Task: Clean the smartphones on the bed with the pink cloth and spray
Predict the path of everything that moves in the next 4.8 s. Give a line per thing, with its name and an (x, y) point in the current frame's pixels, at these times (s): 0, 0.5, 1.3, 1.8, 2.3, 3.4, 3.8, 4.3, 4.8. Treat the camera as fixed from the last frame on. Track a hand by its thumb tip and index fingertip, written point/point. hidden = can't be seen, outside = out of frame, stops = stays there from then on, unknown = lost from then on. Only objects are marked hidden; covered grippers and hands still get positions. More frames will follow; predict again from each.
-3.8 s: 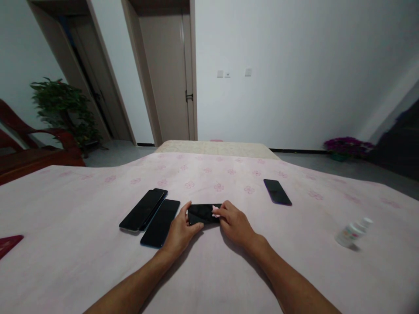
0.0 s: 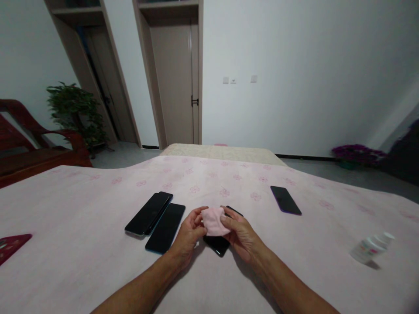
dark smartphone with white sticker on its back: (219, 239) (219, 239) (219, 239) (219, 239) (219, 239) (223, 230) (223, 230) (225, 233) (228, 226)
small pink cloth: (215, 222) (215, 222) (216, 225) (215, 226) (217, 229) (236, 212) (226, 222) (220, 212) (238, 207)
left hand: (210, 231)/(208, 209) (209, 218)/(205, 209) (217, 225)/(217, 219) (216, 224)/(214, 215) (212, 220)/(214, 222) (220, 247)/(213, 224) (218, 254)/(216, 228) (220, 250)/(216, 231) (218, 241)/(216, 237)
right hand: (220, 216)/(219, 207) (223, 213)/(224, 205) (216, 221)/(221, 205) (214, 221)/(214, 221) (213, 220)/(215, 221) (232, 211)/(233, 214) (227, 220)/(226, 226) (222, 213)/(219, 215) (237, 207)/(235, 209)

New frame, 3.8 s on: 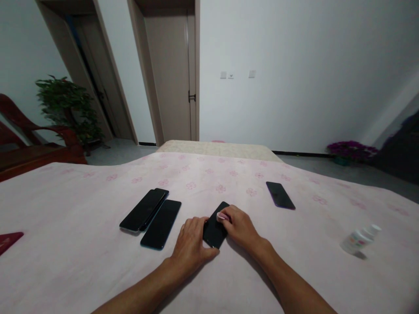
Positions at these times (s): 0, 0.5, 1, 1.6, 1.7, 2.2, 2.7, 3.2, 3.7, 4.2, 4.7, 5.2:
dark smartphone with white sticker on its back: (217, 225) (218, 228) (221, 220) (217, 214) (216, 214) (216, 214) (219, 218) (214, 215) stops
small pink cloth: (222, 217) (216, 208) (233, 203) (222, 213) (219, 216) (218, 217) (235, 198) (236, 202) (227, 211) (224, 209) (228, 203) (225, 209)
left hand: (213, 248)/(212, 223) (215, 244)/(211, 226) (214, 236)/(211, 232) (207, 226)/(207, 229) (206, 225)/(206, 228) (204, 226)/(203, 232) (205, 230)/(204, 237) (198, 219)/(199, 209) (205, 234)/(199, 210) (204, 225)/(199, 220) (203, 223)/(198, 229) (204, 223)/(199, 229)
right hand: (223, 215)/(222, 221) (218, 209)/(215, 211) (233, 202)/(230, 204) (221, 210)/(220, 213) (218, 213)/(216, 215) (218, 213)/(215, 216) (233, 196)/(231, 198) (235, 201)/(234, 204) (226, 209)/(227, 213) (223, 207)/(223, 211) (227, 203)/(225, 205) (226, 208)/(222, 210)

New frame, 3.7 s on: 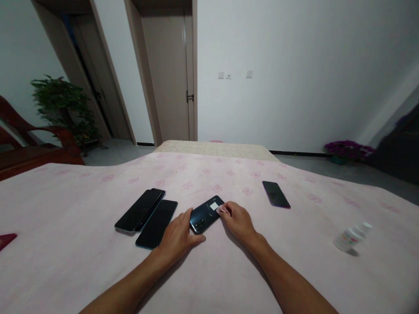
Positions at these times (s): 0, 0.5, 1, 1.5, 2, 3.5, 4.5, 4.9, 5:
small pink cloth: (223, 210) (220, 208) (223, 202) (220, 209) (219, 208) (232, 196) (211, 216) (214, 228) (215, 232)
left hand: (201, 233)/(195, 210) (199, 224)/(195, 220) (198, 223)/(193, 229) (199, 223)/(194, 228) (200, 224)/(195, 229) (202, 225)/(197, 235) (200, 235)/(195, 234) (189, 216)/(201, 205) (191, 213)/(205, 205)
right hand: (222, 208)/(222, 212) (218, 207)/(218, 210) (222, 202)/(220, 204) (221, 208)/(218, 209) (220, 209)/(216, 210) (228, 194)/(227, 196) (214, 215)/(211, 218) (216, 229)/(215, 231) (216, 232)/(216, 234)

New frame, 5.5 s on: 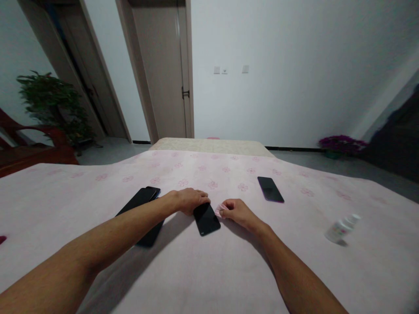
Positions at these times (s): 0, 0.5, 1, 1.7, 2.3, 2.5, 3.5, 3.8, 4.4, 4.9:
dark smartphone with white sticker on its back: (205, 213) (205, 212) (207, 209) (205, 210) (201, 213) (205, 215) (199, 221) (192, 217) (186, 209) (187, 211)
small pink cloth: (221, 210) (228, 201) (224, 199) (216, 203) (217, 205) (216, 207) (225, 204) (220, 202) (212, 210) (212, 211)
right hand: (222, 214)/(226, 215) (226, 201)/(229, 206) (223, 199)/(220, 200) (218, 204)/(214, 204) (218, 204)/(216, 208) (217, 208)/(218, 213) (224, 199)/(224, 201) (219, 201)/(218, 201) (208, 208)/(210, 207) (207, 212)/(210, 211)

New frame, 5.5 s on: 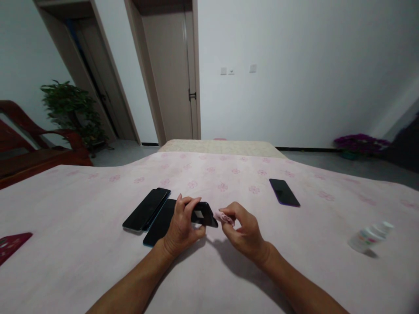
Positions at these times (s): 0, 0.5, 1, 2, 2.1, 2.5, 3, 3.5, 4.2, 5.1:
dark smartphone with white sticker on its back: (199, 214) (199, 214) (199, 214) (201, 216) (201, 215) (202, 216) (205, 218) (201, 216) (215, 230) (222, 237)
left hand: (200, 221)/(201, 198) (200, 222)/(201, 197) (201, 222)/(201, 197) (202, 223)/(203, 199) (202, 223)/(202, 199) (202, 224)/(203, 200) (204, 226)/(206, 203) (202, 225)/(204, 201) (206, 239)/(229, 236) (219, 264)/(222, 215)
right hand: (226, 219)/(220, 216) (226, 218)/(218, 215) (226, 218)/(221, 215) (229, 223)/(223, 219) (229, 223)/(223, 219) (230, 224)/(224, 221) (229, 221)/(225, 218) (230, 225)/(226, 223) (226, 213)/(229, 215) (225, 214)/(227, 218)

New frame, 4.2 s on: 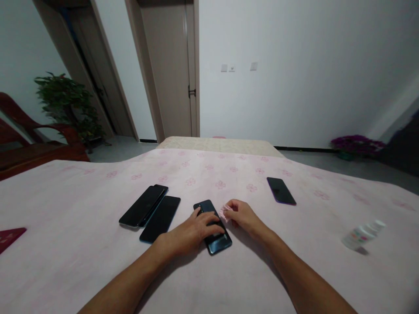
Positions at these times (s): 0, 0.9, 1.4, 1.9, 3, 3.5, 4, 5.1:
dark smartphone with white sticker on its back: (212, 227) (219, 234) (221, 232) (224, 228) (223, 219) (222, 217) (220, 208) (217, 215)
left hand: (203, 236)/(225, 233) (215, 260)/(219, 212) (223, 264)/(220, 222) (223, 253)/(220, 233) (214, 235)/(217, 225) (224, 239)/(221, 223) (215, 225)/(217, 218) (212, 231)/(216, 226)

